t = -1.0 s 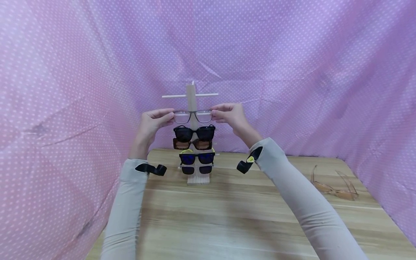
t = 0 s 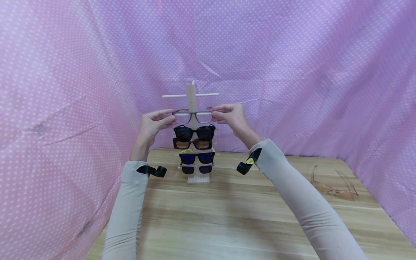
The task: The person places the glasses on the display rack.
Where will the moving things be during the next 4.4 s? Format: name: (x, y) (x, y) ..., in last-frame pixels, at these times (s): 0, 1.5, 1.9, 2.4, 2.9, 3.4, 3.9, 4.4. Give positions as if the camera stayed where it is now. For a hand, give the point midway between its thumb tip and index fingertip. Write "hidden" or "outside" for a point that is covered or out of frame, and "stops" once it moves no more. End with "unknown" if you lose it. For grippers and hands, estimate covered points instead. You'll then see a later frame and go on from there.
left hand: (171, 114) (169, 111) (184, 113) (228, 133) (259, 151) (276, 163) (284, 172) (287, 178)
right hand: (211, 111) (217, 110) (234, 110) (273, 121) (309, 142) (329, 157) (347, 175) (352, 185)

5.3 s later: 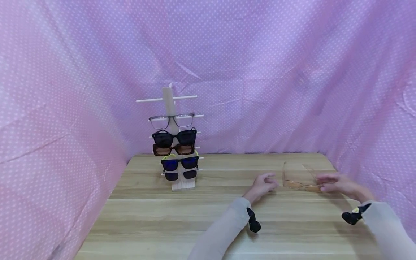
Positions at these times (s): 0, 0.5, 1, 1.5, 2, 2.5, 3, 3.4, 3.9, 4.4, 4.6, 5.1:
orange-tinted translucent glasses: (302, 185) (293, 185) (286, 185) (281, 179) (279, 173) (271, 160) (264, 144) (256, 132) (244, 119) (230, 105) (223, 101) (193, 93)
left hand: (277, 181) (277, 182) (275, 183) (270, 180) (263, 173) (255, 158) (245, 140) (236, 128) (222, 114) (205, 98) (197, 95) (165, 87)
right hand: (322, 184) (309, 184) (306, 182) (299, 178) (296, 169) (290, 156) (284, 140) (279, 128) (271, 115) (260, 100) (253, 95) (223, 87)

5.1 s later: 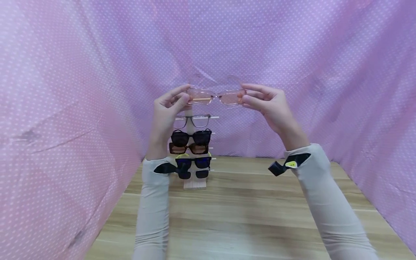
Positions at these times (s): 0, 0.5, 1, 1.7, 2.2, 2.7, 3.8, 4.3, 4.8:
orange-tinted translucent glasses: (216, 97) (192, 96) (185, 95) (185, 96) (185, 97) (186, 97) (186, 97) (187, 97) hidden
left hand: (187, 90) (164, 90) (156, 92) (158, 93) stops
right hand: (241, 92) (218, 91) (207, 91) stops

